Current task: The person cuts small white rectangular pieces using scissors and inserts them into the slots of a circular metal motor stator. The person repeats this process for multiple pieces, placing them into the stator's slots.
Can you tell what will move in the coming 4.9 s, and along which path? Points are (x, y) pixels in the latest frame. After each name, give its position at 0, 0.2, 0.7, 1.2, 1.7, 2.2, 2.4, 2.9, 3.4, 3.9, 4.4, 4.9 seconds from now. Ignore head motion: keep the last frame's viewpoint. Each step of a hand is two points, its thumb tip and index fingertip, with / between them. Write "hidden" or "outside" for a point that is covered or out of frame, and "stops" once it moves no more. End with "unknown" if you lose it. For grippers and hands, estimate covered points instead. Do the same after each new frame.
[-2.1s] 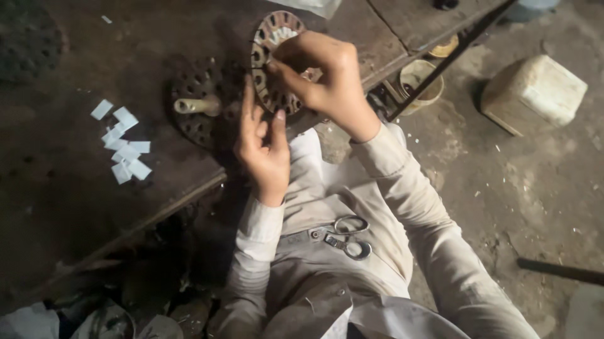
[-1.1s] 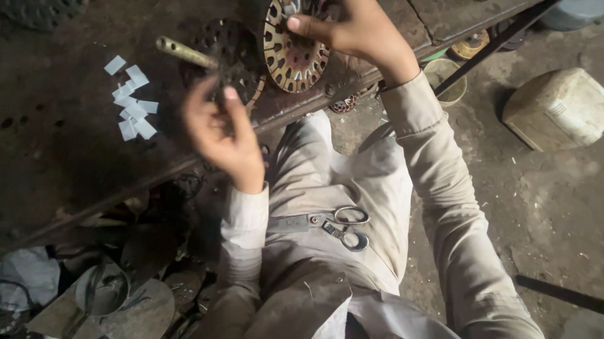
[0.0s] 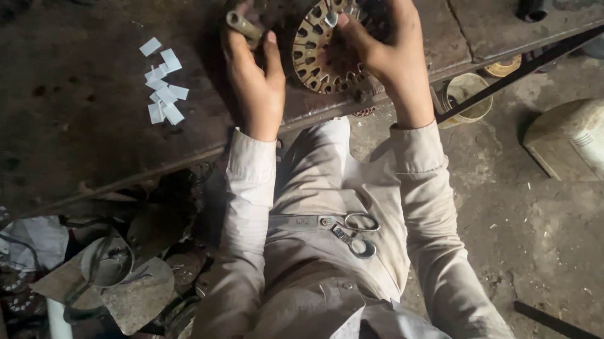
round metal stator with white slot liners: (332, 47) (327, 44) (329, 42) (330, 41) (333, 42) (344, 91) (341, 106) (342, 57) (335, 32) (315, 46) stops
dark bare stator with shaft: (257, 28) (255, 19) (254, 16) (251, 15) (251, 15) (257, 21) (259, 30) (252, 33) (235, 44) (224, 88) stops
large metal scissors: (326, 222) (326, 222) (326, 222) (326, 222) (326, 222) (326, 222) (326, 222) (326, 222) (326, 222) (320, 220) (300, 209) (264, 192)
left hand: (270, 34)/(244, 8) (270, 35)/(253, 8) (270, 34)/(258, 8) (267, 34)/(255, 8) (269, 33)/(250, 7) (272, 27)/(242, 5) (272, 27)/(240, 8) (266, 35)/(242, 20) (239, 72)/(216, 50) (161, 129)/(130, 117) (195, 176)/(150, 148) (188, 180)/(156, 159)
right hand: (341, 15)/outside (338, 21)/outside (330, 14)/outside (324, 21)/outside (331, 26)/outside (356, 97)/(389, 81) (349, 118)/(374, 116) (346, 55)/(371, 26) (353, 82)/(371, 53) (364, 247)/(350, 219) (304, 235)/(314, 219) (273, 224)/(267, 208)

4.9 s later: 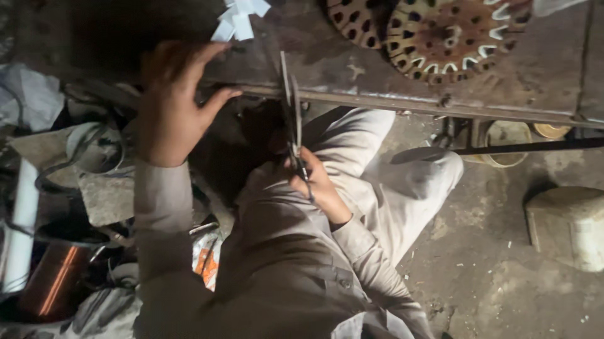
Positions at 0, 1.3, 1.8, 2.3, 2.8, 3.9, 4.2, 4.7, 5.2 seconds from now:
large metal scissors: (295, 146) (296, 150) (292, 146) (292, 141) (294, 145) (296, 143) (295, 145) (331, 168) (337, 208)
small white rectangular piece: (223, 33) (230, 52) (271, 87) (258, 77) (260, 79) (275, 100) (272, 97) (252, 62) (388, 196)
left hand: (238, 94)/(220, 51) (238, 58)/(221, 35) (269, 94)/(270, 79) (265, 88)/(260, 73) (268, 91)/(264, 77) (278, 108)/(273, 94) (278, 104)/(273, 92) (252, 78)/(238, 59) (382, 199)/(385, 191)
right hand: (289, 182)/(287, 161) (285, 177)/(287, 158) (271, 169)/(291, 161) (272, 160)/(292, 160) (277, 161)/(285, 154) (285, 161)/(294, 149) (290, 161)/(295, 158) (324, 189)/(340, 182) (389, 204)/(388, 199)

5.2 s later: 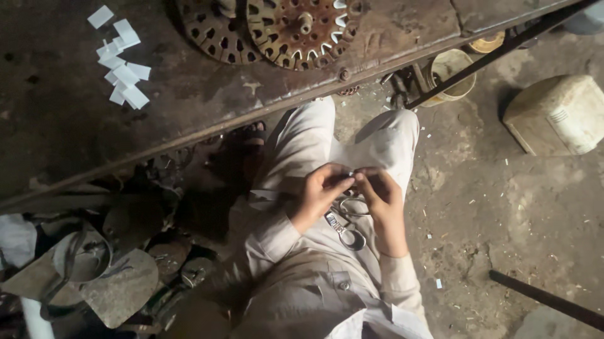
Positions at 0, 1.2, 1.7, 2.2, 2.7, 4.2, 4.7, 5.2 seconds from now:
round metal stator with white slot liners: (304, 21) (304, 21) (325, 7) (314, 13) (319, 28) (311, 10) (320, 9) (358, 14)
small white rectangular piece: (350, 173) (329, 176) hidden hidden hidden hidden hidden hidden
left hand: (351, 177)/(351, 168) (329, 171)/(320, 170) (312, 71)/(271, 17) (324, 80)/(289, 33) (338, 88)/(314, 37) (320, 92)/(269, 36) (322, 86)/(277, 29) (316, 77)/(274, 25)
right hand: (358, 179)/(356, 175) (328, 188)/(333, 175) (316, 33)/(322, 13) (315, 13)/outside (333, 2)/outside outside outside (353, 9)/outside

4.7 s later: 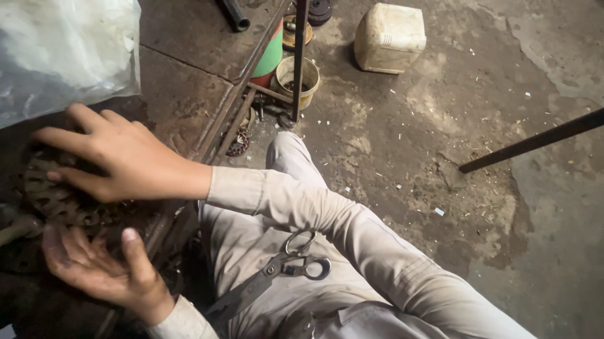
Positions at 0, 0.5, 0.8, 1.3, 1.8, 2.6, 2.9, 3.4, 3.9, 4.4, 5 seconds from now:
round metal stator with white slot liners: (80, 184) (100, 173) (137, 196) (153, 195) (87, 176) (87, 186) stops
large metal scissors: (273, 269) (273, 269) (273, 269) (273, 269) (273, 269) (270, 254) (259, 252) (192, 286) (189, 283) (194, 283) (193, 280)
small white rectangular piece: hidden hidden hidden hidden outside outside outside (101, 326) (110, 322) (109, 326) (119, 317)
left hand: (132, 227)/(51, 234) (133, 218)/(62, 223) (123, 220)/(80, 220) (125, 224)/(91, 225) (59, 305)/(26, 313) outside outside (117, 320)/(105, 319) (128, 314)/(116, 316) (129, 312)/(116, 316) (137, 309)/(128, 311)
right hand: (62, 178)/(34, 134) (87, 174)/(60, 139) (139, 193)/(113, 169) (160, 186)/(136, 169) (54, 173)/(23, 142) (317, 246)/(286, 235) (289, 253)/(289, 239) (210, 318)/(201, 290) (200, 309)/(197, 288) (211, 294)/(203, 288) (208, 287)/(209, 278)

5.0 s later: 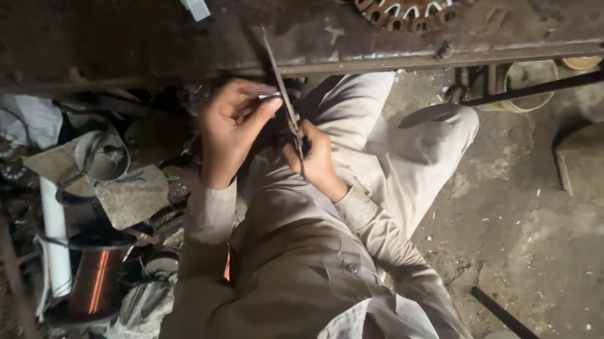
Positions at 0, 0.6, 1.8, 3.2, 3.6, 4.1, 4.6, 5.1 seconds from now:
round metal stator with white slot liners: (410, 6) (410, 6) (410, 6) outside outside outside outside outside
large metal scissors: (295, 129) (352, 191) (363, 200) stops
small white rectangular piece: (269, 96) (300, 98) (398, 169) (401, 168) (410, 166) (464, 91) outside outside
left hand: (274, 103)/(268, 94) (291, 102)/(286, 91) (387, 170)/(380, 162) outside outside outside outside outside
right hand: (290, 145)/(300, 143) (372, 216)/(371, 187) (405, 173)/(407, 169) (392, 174)/(404, 174) (404, 162)/(416, 165) outside outside outside

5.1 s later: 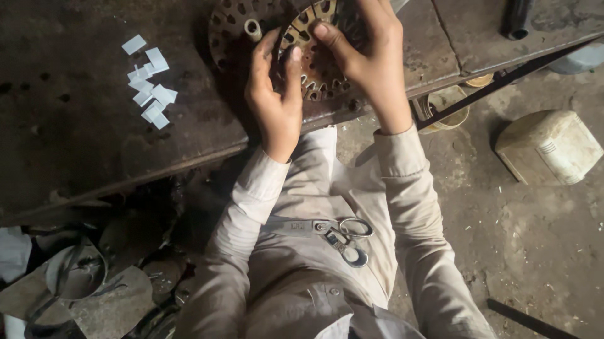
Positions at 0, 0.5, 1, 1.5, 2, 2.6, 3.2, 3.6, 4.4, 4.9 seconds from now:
round metal stator with white slot liners: (326, 51) (326, 52) (301, 66) (240, 111) stops
large metal scissors: (320, 227) (320, 227) (320, 227) (308, 231) (250, 214) (241, 213) (243, 208) (247, 207) (250, 207) (304, 252)
small white rectangular piece: hidden hidden hidden hidden (121, 151) (192, 185) (201, 183) (199, 183) (195, 185) (196, 196)
left hand: (296, 54)/(281, 32) (297, 55)/(281, 32) (277, 79)/(252, 55) (145, 143)/(118, 134) (133, 153)/(105, 151) (192, 191)/(184, 181) (205, 189)/(198, 182) (205, 185)/(199, 180) (200, 190)/(190, 185) (198, 199)/(191, 192)
right hand: (318, 29)/outside (328, 30)/outside (356, 152)/(369, 140) (338, 253)/(332, 230) (252, 240)/(263, 231) (240, 243)/(248, 217) (237, 231)/(249, 220) (255, 228)/(258, 221) (252, 224)/(262, 222) (323, 266)/(312, 242)

